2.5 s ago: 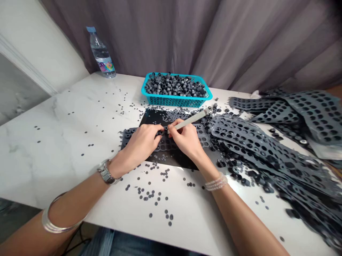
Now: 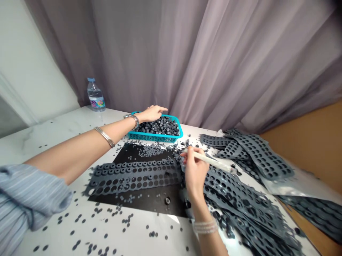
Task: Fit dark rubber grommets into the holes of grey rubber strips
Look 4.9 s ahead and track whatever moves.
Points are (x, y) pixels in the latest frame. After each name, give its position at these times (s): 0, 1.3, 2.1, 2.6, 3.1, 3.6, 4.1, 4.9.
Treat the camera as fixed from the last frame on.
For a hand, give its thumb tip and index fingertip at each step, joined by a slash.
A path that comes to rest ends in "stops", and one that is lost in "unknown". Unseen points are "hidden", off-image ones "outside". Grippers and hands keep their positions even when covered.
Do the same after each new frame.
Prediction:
white-handled pick tool: (211, 161) (172, 129) (198, 253) (224, 231) (175, 187) (192, 155) (176, 133) (186, 142)
right hand: (189, 147)/(185, 152) (173, 124)/(175, 126) (176, 208)/(194, 219) (211, 201)/(225, 211) (168, 173)/(177, 174) (165, 156)/(177, 156) (155, 137)/(162, 136) (166, 143)/(176, 145)

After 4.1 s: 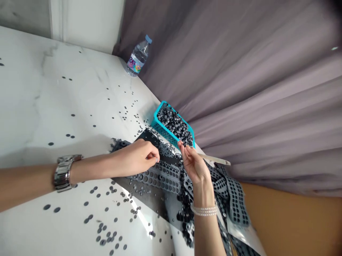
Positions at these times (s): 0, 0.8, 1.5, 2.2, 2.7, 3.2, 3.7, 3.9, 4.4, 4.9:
white-handled pick tool: (211, 159) (217, 172) (199, 170) (183, 169) (175, 163) (175, 164) (184, 169) (182, 168) (183, 168) (177, 167)
handful of dark rubber grommets: hidden hidden hidden hidden hidden (152, 141) (154, 148) (155, 147) (140, 145) (141, 154)
left hand: (156, 159)/(158, 165) (154, 162)/(156, 167) (151, 160)/(155, 162) (146, 159)/(150, 160) (147, 158)/(145, 161) (155, 145)/(154, 143) (156, 148)/(155, 146) (155, 148)/(156, 145) (147, 144)/(153, 148) (141, 156)/(145, 155)
right hand: (186, 146)/(192, 149) (193, 159)/(201, 166) unknown

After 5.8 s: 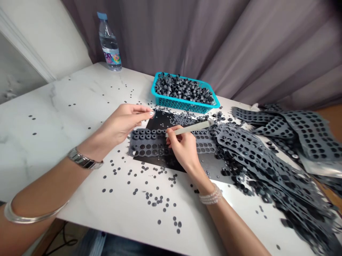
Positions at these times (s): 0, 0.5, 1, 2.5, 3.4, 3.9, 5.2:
white-handled pick tool: (191, 128) (199, 124) (185, 125) (193, 127) (176, 125) (174, 126) (170, 125)
handful of dark rubber grommets: (151, 112) (147, 121) (147, 127) (144, 118) (146, 133) (136, 106) (139, 124)
left hand: (155, 115)/(154, 114) (154, 110)/(153, 111) (153, 124)/(160, 122) (151, 111)/(156, 108) (149, 135)/(154, 134) (141, 111)/(140, 110) (143, 126)/(148, 131)
right hand: (169, 128)/(167, 135) (178, 119)/(174, 128) (163, 127)/(162, 135) (171, 124)/(168, 132) (156, 129)/(156, 136) (156, 129)/(155, 136) (150, 128)/(150, 136)

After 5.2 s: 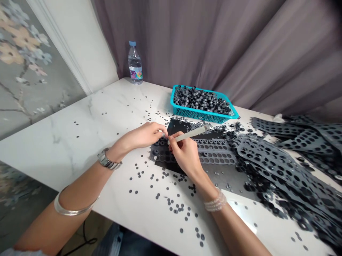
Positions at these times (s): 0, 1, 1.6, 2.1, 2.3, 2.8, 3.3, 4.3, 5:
white-handled pick tool: (189, 134) (195, 134) (193, 134) (185, 133) (183, 134) (179, 133) (201, 132) (172, 143) (178, 137)
grey perforated rubber strip: (196, 151) (196, 151) (196, 151) (194, 151) (194, 151) (194, 150) (194, 150) (189, 149) (191, 149)
handful of dark rubber grommets: (161, 132) (146, 122) (150, 122) (156, 137) (156, 139) (152, 130) (152, 127) (177, 87) hidden
left hand: (164, 134)/(168, 139) (156, 115)/(153, 115) (158, 116)/(163, 115) (156, 139)/(160, 142) (155, 142)/(161, 143) (155, 132)/(157, 133) (162, 120)/(161, 122) (184, 77)/(184, 77) (210, 70)/(198, 77)
right hand: (171, 136)/(170, 144) (173, 134)/(172, 142) (171, 133)/(171, 141) (166, 136)/(165, 144) (165, 137)/(163, 144) (163, 138)/(162, 145) (179, 129)/(177, 136) (157, 153)/(155, 161) (163, 146)/(161, 153)

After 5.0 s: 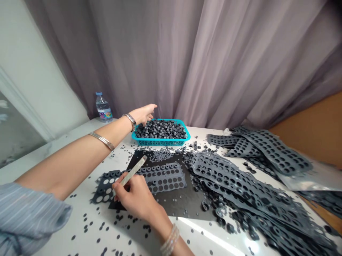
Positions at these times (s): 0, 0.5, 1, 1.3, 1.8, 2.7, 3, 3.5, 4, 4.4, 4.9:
white-handled pick tool: (133, 171) (166, 151) (204, 154) (195, 157) (191, 157) (194, 158) (198, 158) (194, 159) (188, 157) (183, 158) (194, 157)
grey perforated rubber strip: (146, 181) (139, 184) (140, 182) (133, 181) (134, 183) (134, 187) (134, 187) (134, 187) (132, 185) (131, 183) (132, 186)
handful of dark rubber grommets: hidden hidden hidden hidden hidden (159, 159) (162, 159) (163, 163) (162, 163) (167, 166) (151, 164)
left hand: (159, 108)/(156, 112) (143, 139)/(147, 135) (105, 186)/(112, 167) (89, 182)/(100, 163) unknown
right hand: (115, 184)/(114, 193) (150, 153)/(147, 163) (183, 155)/(183, 160) (180, 158)/(181, 163) (176, 161)/(176, 167) (178, 159)/(178, 165) (180, 157)/(180, 164) (176, 159)/(177, 166) (173, 161)/(173, 167) (171, 163)/(170, 169) (177, 157)/(176, 164)

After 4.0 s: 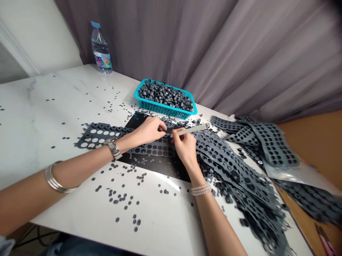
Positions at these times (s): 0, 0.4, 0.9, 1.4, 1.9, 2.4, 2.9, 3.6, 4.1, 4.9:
white-handled pick tool: (191, 129) (186, 129) (198, 130) (196, 131) (251, 141) (191, 128) (185, 128) (192, 128) (193, 128) (182, 128)
handful of dark rubber grommets: (162, 129) (166, 133) (152, 126) (155, 128) (192, 138) (161, 132) (163, 133) (148, 126) (152, 128) (150, 126)
left hand: (165, 133)/(167, 132) (165, 135)/(167, 137) (158, 119)/(158, 118) (158, 122)/(160, 121) (194, 143)/(198, 138) (160, 133)/(165, 132) (161, 136)/(164, 137) (154, 121)/(154, 121) (149, 122)/(159, 120) (157, 127)/(160, 129)
right hand: (174, 130)/(172, 136) (172, 131)/(169, 136) (180, 127)/(177, 133) (179, 127)/(175, 133) (221, 121)/(216, 124) (174, 128)/(172, 132) (169, 129)/(166, 135) (175, 126)/(172, 131) (174, 124)/(172, 131) (165, 128)/(164, 135)

